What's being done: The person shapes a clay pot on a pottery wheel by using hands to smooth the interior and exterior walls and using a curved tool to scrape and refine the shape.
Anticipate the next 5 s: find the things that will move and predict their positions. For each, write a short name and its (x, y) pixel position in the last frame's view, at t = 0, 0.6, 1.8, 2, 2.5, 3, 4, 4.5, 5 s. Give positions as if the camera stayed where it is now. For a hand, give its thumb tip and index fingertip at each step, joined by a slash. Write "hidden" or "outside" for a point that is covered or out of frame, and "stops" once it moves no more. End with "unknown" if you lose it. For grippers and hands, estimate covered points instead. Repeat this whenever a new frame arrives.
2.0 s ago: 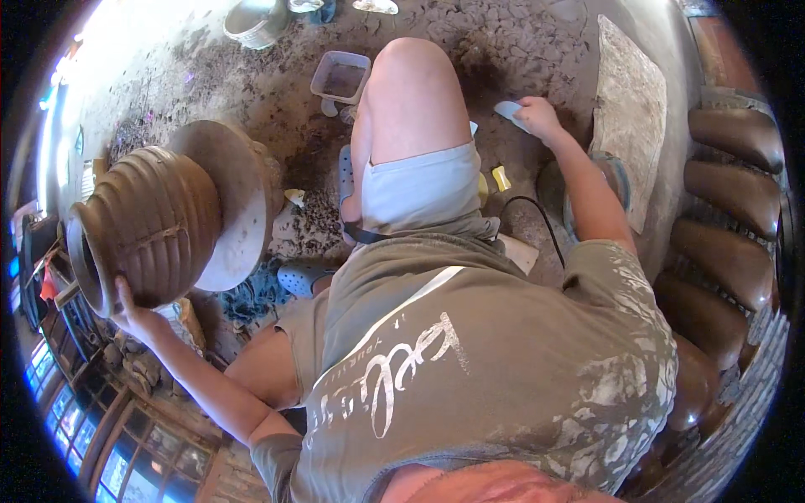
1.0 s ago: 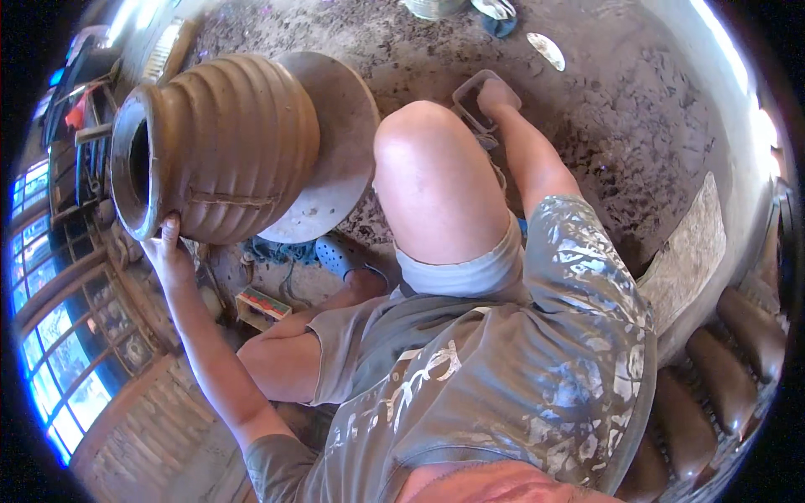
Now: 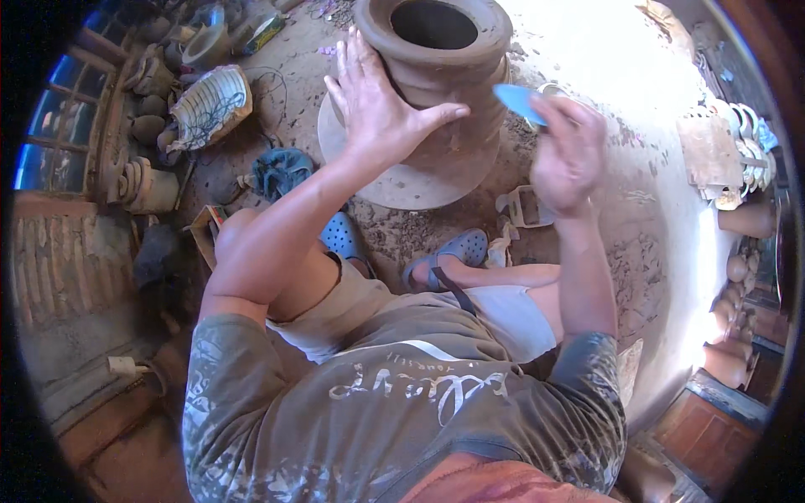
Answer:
light blue curved scraper: (523, 104) (448, 96) (444, 114) (447, 108) (439, 105) (445, 123) (460, 138) (458, 143) (454, 153)
left hand: (460, 117)/(355, 32) (447, 103)/(367, 35) (442, 110)/(361, 33) (439, 110)/(357, 31) (443, 113)/(361, 32) (434, 118)/(361, 30) (426, 145)/(358, 46) (426, 139)/(361, 40) (418, 146)/(359, 42)
right hand: (542, 122)/(532, 99) (471, 107)/(450, 87) (464, 125)/(445, 104) (467, 123)/(447, 104) (459, 120)/(444, 102) (463, 138)/(448, 117) (477, 155)/(463, 132) (469, 160)/(456, 139) (468, 165)/(455, 143)

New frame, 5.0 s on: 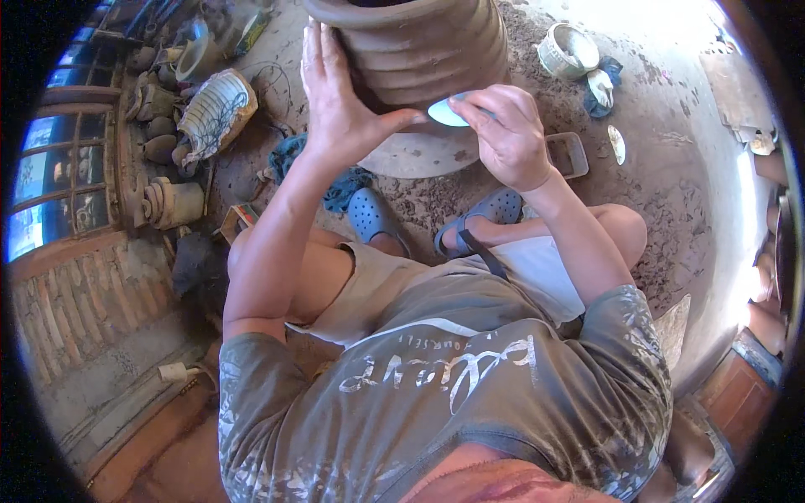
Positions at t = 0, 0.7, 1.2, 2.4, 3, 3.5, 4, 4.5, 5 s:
ribbed clay pot: (409, 41) (403, 55) (402, 55) (398, 56) (397, 46) (401, 39) (403, 35) (400, 26) (388, 29)
light blue curved scraper: (455, 113) (465, 104) (463, 105) (467, 111) (476, 151) (495, 149) (510, 170) (511, 166) (570, 133)
round pottery wheel: (413, 126) (413, 126) (413, 126) (413, 126) (413, 126) (413, 126) (424, 128) (427, 122) (389, 133)
left hand: (417, 111)/(318, 21) (399, 99)/(315, 15) (398, 100)/(308, 19) (384, 86)/(313, 20) (396, 86)/(297, 29) (383, 82)/(294, 27) (392, 82)/(293, 32) (428, 128)/(352, 56) (357, 68)/(289, 14)
right hand: (475, 123)/(454, 102) (475, 129)/(456, 106) (478, 124)/(458, 103) (478, 129)/(464, 113) (472, 137)/(482, 86) (491, 128)/(488, 88) (510, 152)/(498, 129) (503, 155)/(497, 138) (567, 113)/(563, 91)

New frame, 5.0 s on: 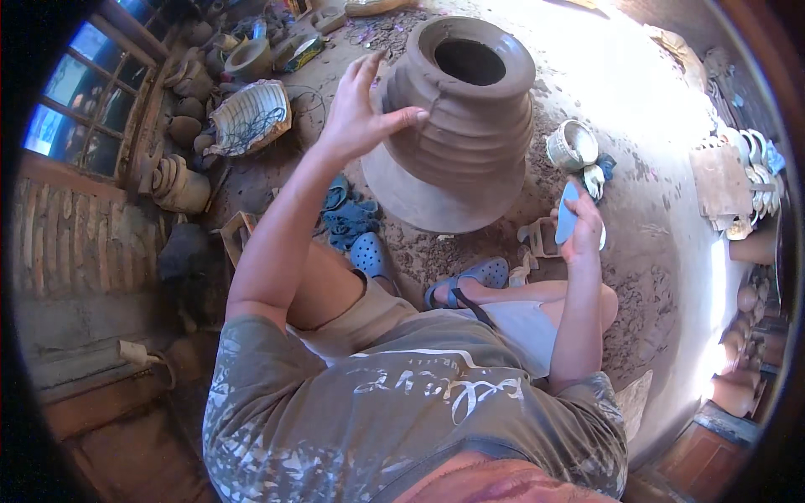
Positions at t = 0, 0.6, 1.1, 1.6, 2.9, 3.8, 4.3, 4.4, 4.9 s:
light blue curved scraper: (566, 214) (492, 126) (473, 123) (480, 123) (489, 143) (474, 148) stops
left hand: (428, 124)/(385, 56) (463, 146)/(398, 59) unknown
right hand: (566, 198)/(566, 179) (500, 143)/(484, 121) (485, 135)/(473, 114) (501, 141)/(486, 119) (508, 161)/(498, 142) (492, 163)/(479, 145) (500, 160)/(487, 142) (502, 162)/(490, 143) (493, 160)/(485, 143)

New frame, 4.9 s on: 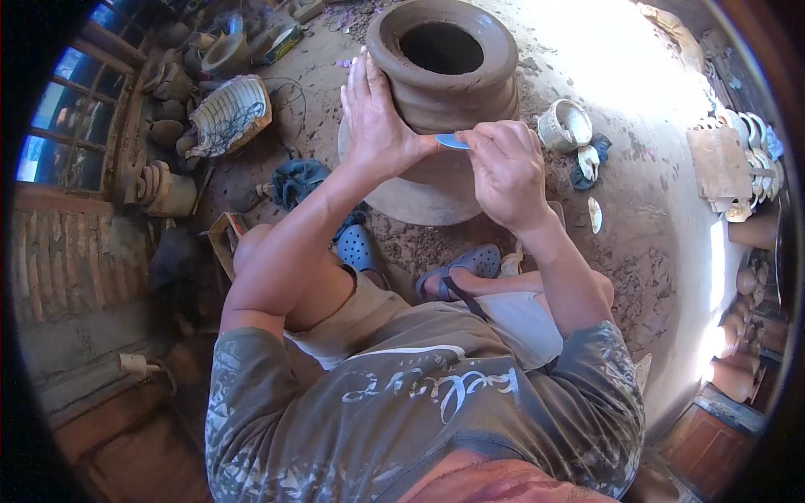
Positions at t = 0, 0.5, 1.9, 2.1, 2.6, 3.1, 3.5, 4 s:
ribbed clay pot: (444, 88) (444, 90) (439, 99) (437, 102) (435, 104) stops
light blue curved scraper: (457, 142) (460, 144) (465, 160) (462, 142) (475, 162) (465, 162) (465, 161) (478, 173)
left hand: (455, 141)/(370, 54) (454, 141)/(372, 53) (425, 149)/(362, 51) stops
right hand: (474, 151)/(463, 133) (480, 155)/(465, 136) (483, 168)/(472, 152) (479, 155)/(467, 139) (489, 179)/(478, 159) (480, 173)/(468, 154) (482, 176)/(469, 156) (483, 187)/(472, 168)

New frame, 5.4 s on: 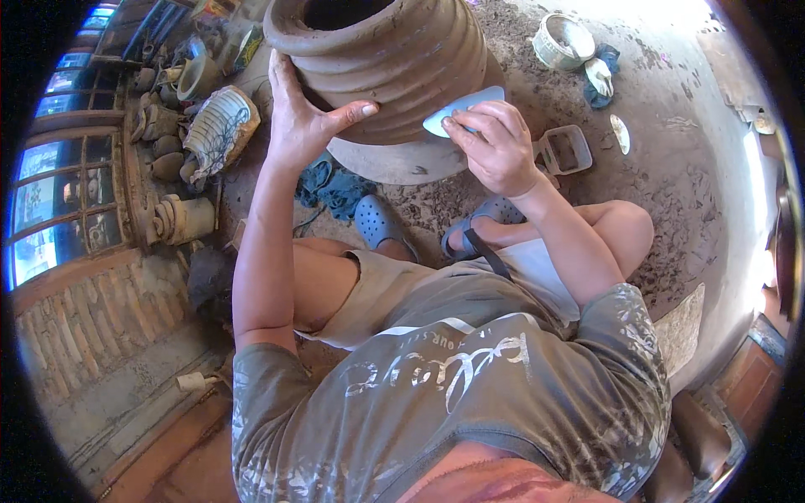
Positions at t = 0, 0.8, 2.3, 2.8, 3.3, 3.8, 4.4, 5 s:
ribbed clay pot: (377, 63) (381, 57) (324, 43) (315, 51) (323, 42) (328, 36) (320, 35) (322, 49)
light blue curved scraper: (463, 111) (422, 191) (498, 87) outside (319, 13) outside outside outside
round pottery wheel: (405, 146) (418, 142) (388, 137) (376, 144) (373, 144) (369, 136) (363, 138) (362, 148)
left hand: (376, 109)/(295, 39) (388, 108)/(282, 48) (403, 45)/(271, 9) (360, 52)/outside (381, 52)/(289, 12) (359, 55)/(291, 4) (362, 53)/(286, 3) (416, 47)/(295, 27)
right hand: (462, 141)/(449, 124) (429, 182)/(420, 128) (479, 75)/(469, 53) outside (314, 15)/(299, 9) outside outside outside

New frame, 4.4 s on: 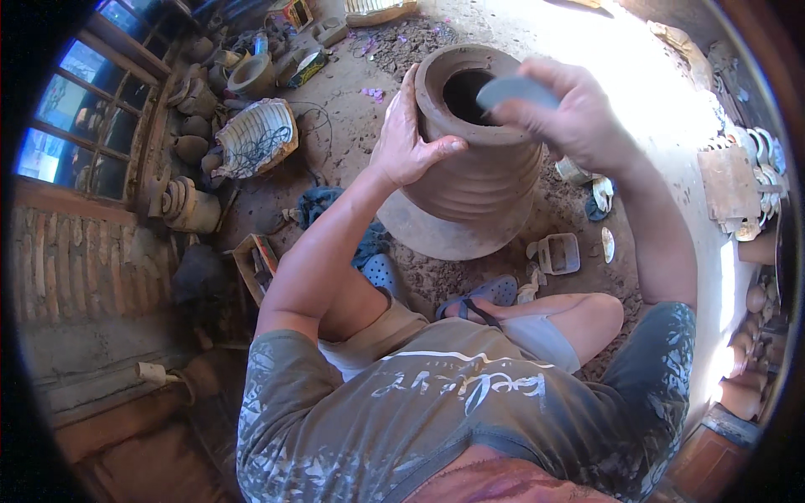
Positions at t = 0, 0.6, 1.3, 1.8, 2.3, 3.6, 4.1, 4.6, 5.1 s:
ribbed clay pot: (472, 135) (468, 146) (471, 142) (478, 141) (492, 140) (499, 130) (493, 128) (483, 131) (509, 122)
light blue curved scraper: (516, 96) (448, 52) (442, 70) (453, 107) (434, 70) hidden (428, 44) (429, 90) (439, 129)
round pottery wheel: (453, 219) (447, 231) (455, 218) (464, 220) (482, 217) (494, 212) (491, 209) (477, 212) (487, 204)
left hand: (467, 148)/(412, 64) (505, 160)/(415, 93) (462, 144)/(423, 64) (437, 88)/(425, 30) (495, 179)/(405, 98) outside (477, 143)/(393, 75) (458, 155)/(405, 67) (418, 93)/(407, 30)
right hand: (506, 94)/(501, 86) (452, 60)/(450, 39) (453, 77)/(431, 64) (469, 114)/(446, 106) (448, 82)/(432, 71) outside (439, 55)/(432, 42) (443, 99)/(428, 92) (464, 128)/(449, 122)

